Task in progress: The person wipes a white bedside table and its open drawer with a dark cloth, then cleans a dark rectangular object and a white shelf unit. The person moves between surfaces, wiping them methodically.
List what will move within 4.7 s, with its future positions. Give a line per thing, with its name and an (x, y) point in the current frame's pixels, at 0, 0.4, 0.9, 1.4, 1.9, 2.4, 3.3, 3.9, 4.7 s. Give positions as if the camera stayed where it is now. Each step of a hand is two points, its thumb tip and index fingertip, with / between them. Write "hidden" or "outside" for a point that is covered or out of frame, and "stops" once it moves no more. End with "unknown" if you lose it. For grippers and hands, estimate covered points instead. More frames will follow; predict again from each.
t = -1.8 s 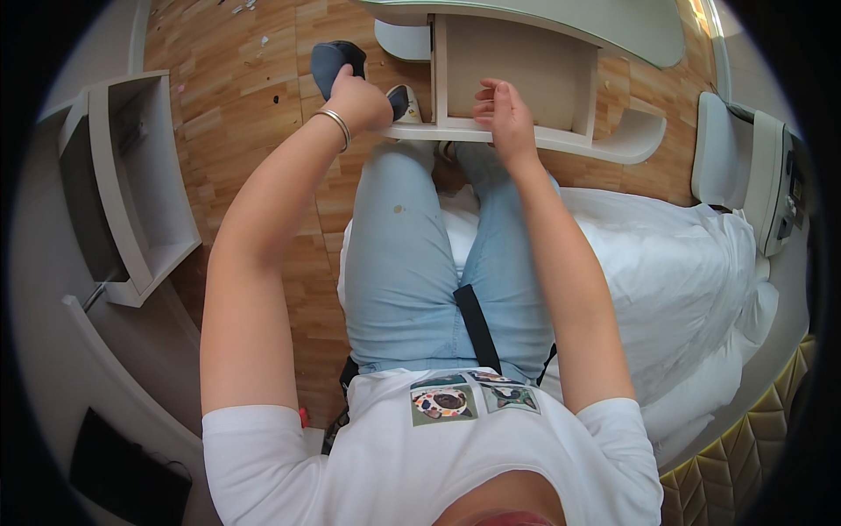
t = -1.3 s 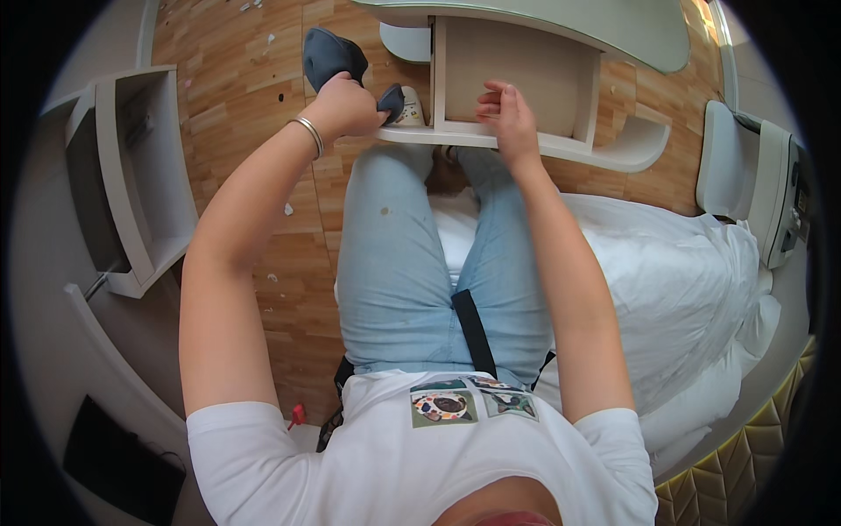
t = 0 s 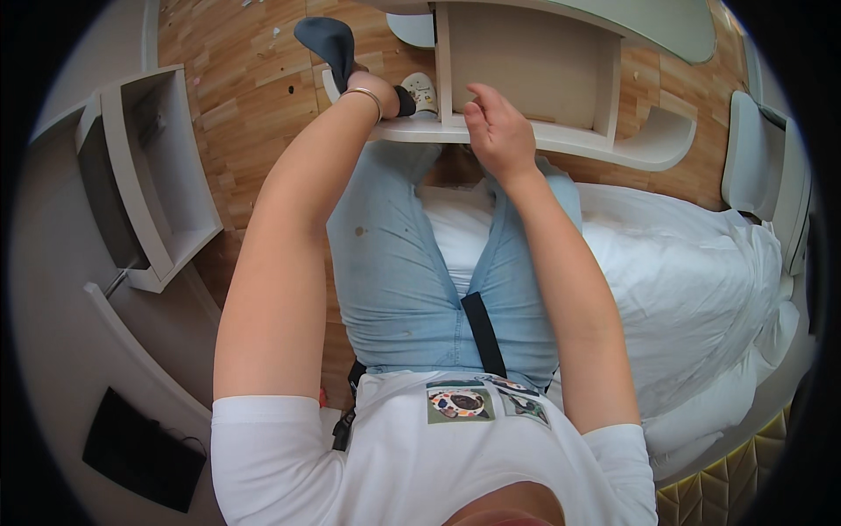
dark blue-gray cloth: (334, 50) (361, 82) (351, 82) (354, 92) (349, 94) (344, 95) (334, 120) (324, 97) (440, 159)
left hand: (387, 108)/(376, 104) (424, 130)/(412, 134) (394, 142)/(395, 126) (433, 142)/(409, 135) (434, 108)/(431, 110) (410, 132)/(389, 131) (433, 147)/(412, 152) (382, 133)/(370, 129) (544, 166)/(527, 162)
right hand: (464, 105)/(471, 88) (466, 101)/(472, 88) (466, 102)/(473, 90) (479, 98)/(483, 91) (500, 94)/(491, 89) (504, 130)/(506, 118) (525, 139)/(517, 121) (525, 141)/(517, 127) (590, 138)/(571, 121)

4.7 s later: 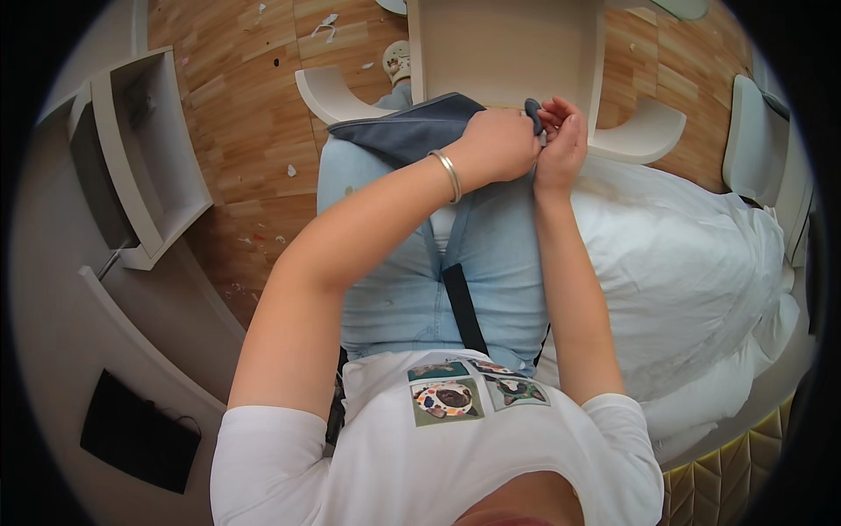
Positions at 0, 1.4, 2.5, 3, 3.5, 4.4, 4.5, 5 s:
dark blue-gray cloth: (420, 131) (504, 125) (548, 133) (457, 86) (425, 24) (443, 30) (436, 21) (454, 55)
left hand: (526, 141)/(510, 137) (418, 101)/(412, 101) (419, 92)/(412, 95) (406, 69)/(403, 72) (425, 68)/(406, 63) (421, 74)/(404, 60) stops
right hand: (575, 115)/(556, 97) (516, 132)/(520, 134) (557, 130)/(564, 136) (452, 73)/(458, 65) (434, 37)/(434, 27) (431, 80)/(436, 67) (431, 64)/(435, 52) (427, 102)/(424, 91)

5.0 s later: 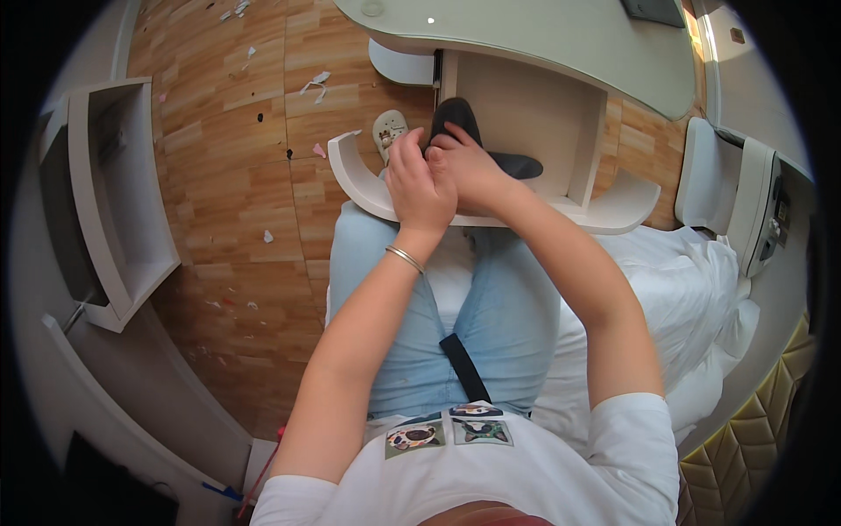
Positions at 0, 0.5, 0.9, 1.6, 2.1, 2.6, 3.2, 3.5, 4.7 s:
dark blue-gray cloth: (460, 129) (490, 119) (505, 89) (521, 98) (522, 100) (527, 165) (474, 80) (490, 110) (531, 172)
thin wooden stick: hidden hidden hidden hidden (515, 192) (504, 195) (506, 183) (469, 114) (531, 165)
left hand: (440, 149)/(421, 131) (490, 200)/(483, 166) (495, 194)/(485, 142) (520, 190)/(509, 142) (508, 192)/(487, 181) (481, 185)/(467, 182) (486, 189)/(484, 185) (471, 140)/(464, 133) (515, 182)/(508, 157)
right hand: (432, 176)/(428, 164) (462, 180)/(454, 160) (454, 108)/(448, 82) (512, 112)/(525, 86) (530, 126)/(522, 97) (531, 186)/(530, 184) (475, 95)/(474, 71) (457, 158)/(454, 145) (520, 189)/(525, 190)

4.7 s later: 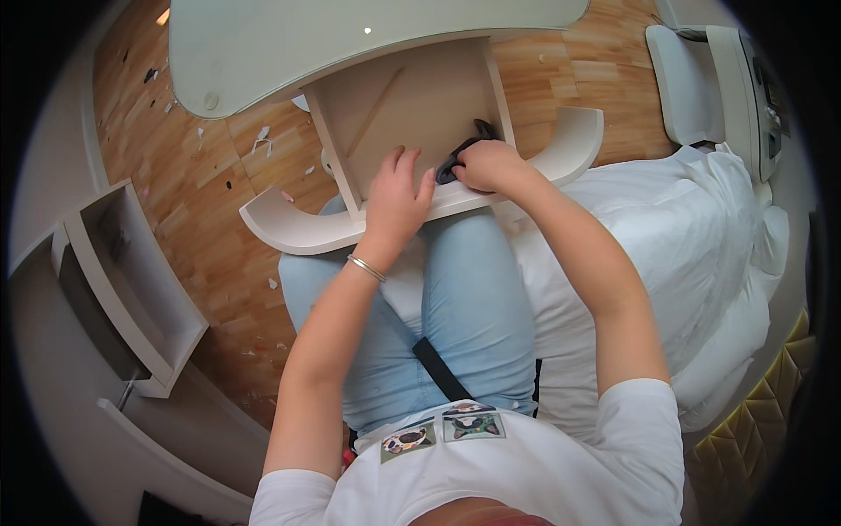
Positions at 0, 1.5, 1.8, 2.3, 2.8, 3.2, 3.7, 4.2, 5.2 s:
dark blue-gray cloth: (463, 153) (504, 140) (518, 149) (548, 132) (551, 106) (574, 102) (541, 167) (444, 189) (399, 202)
left hand: (432, 173)/(418, 150) (475, 169)/(471, 157) (475, 171)/(471, 157) (478, 175)/(472, 160) (527, 172)/(525, 156) (524, 169)/(522, 154) (394, 186)/(394, 171) (311, 238)/(307, 220) (405, 221)/(385, 204)
right hand: (455, 174)/(465, 172) (490, 170)/(498, 176) (516, 180)/(519, 175) (523, 156)/(530, 173) (549, 153)/(547, 147) (548, 152)/(561, 146) (485, 181)/(496, 179) (445, 193)/(443, 184) (475, 180)/(470, 168)

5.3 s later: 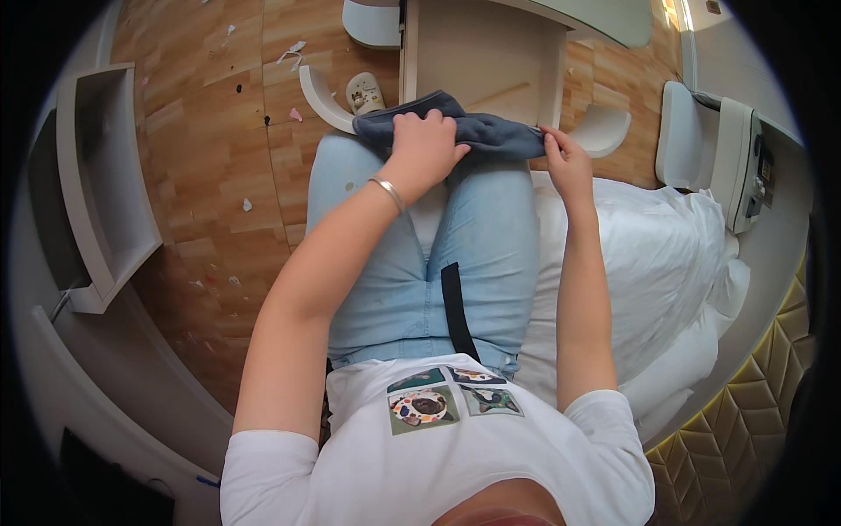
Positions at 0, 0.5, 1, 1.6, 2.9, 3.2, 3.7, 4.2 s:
dark blue-gray cloth: (453, 131) (421, 124) (405, 117) (356, 104) (344, 78) (359, 93) (447, 123) (353, 113)
left hand: (464, 149)/(445, 131) (404, 140)/(398, 123) (407, 127)/(382, 125) (346, 113)/(329, 109) (296, 58)/(321, 65) (301, 87)/(327, 73) (455, 116)/(474, 123) (312, 117)/(334, 97)
right hand: (544, 135)/(539, 127) (446, 142)/(441, 116) (429, 140)/(431, 112) (388, 138)/(380, 124) (378, 125)/(375, 117) (408, 132)/(408, 128) (487, 127)/(487, 131) (424, 140)/(428, 140)

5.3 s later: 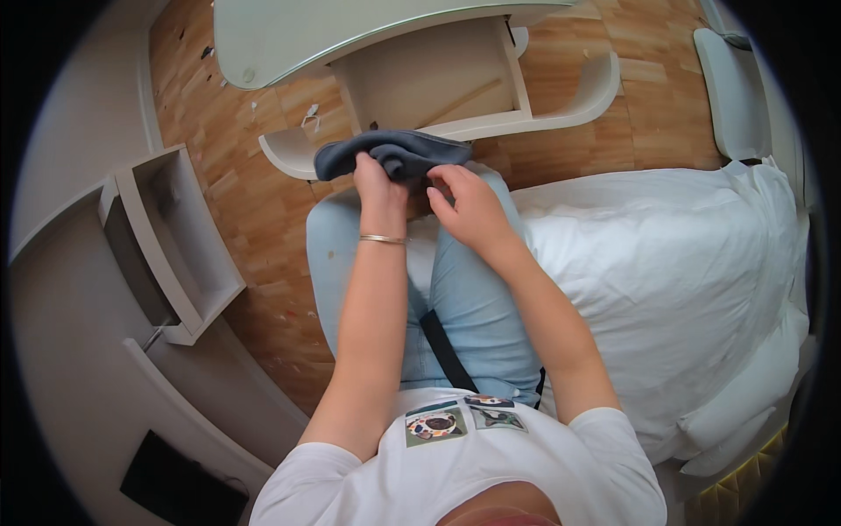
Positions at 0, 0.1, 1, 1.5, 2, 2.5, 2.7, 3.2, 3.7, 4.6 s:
dark blue-gray cloth: (392, 153) (400, 149) (512, 115) (479, 122) (537, 108) (562, 91) (560, 103) (464, 124) (590, 104) (440, 136)
left hand: (351, 147)/(367, 133) (368, 141)/(387, 128) (458, 113)/(455, 98) (461, 120)/(457, 101) (463, 136)/(464, 101) (472, 135)/(471, 101) (449, 135)/(442, 101) (366, 142)/(355, 123) (500, 154)/(492, 115) (431, 153)/(427, 127)
right hand: (432, 189)/(433, 173) (438, 186)/(442, 165) (563, 114)/(562, 106) (515, 112)/(498, 94) (498, 112)/(514, 91) (519, 88)/(525, 91) (496, 101)/(505, 109) (394, 134)/(409, 136) (595, 89)/(598, 87) (436, 141)/(438, 130)

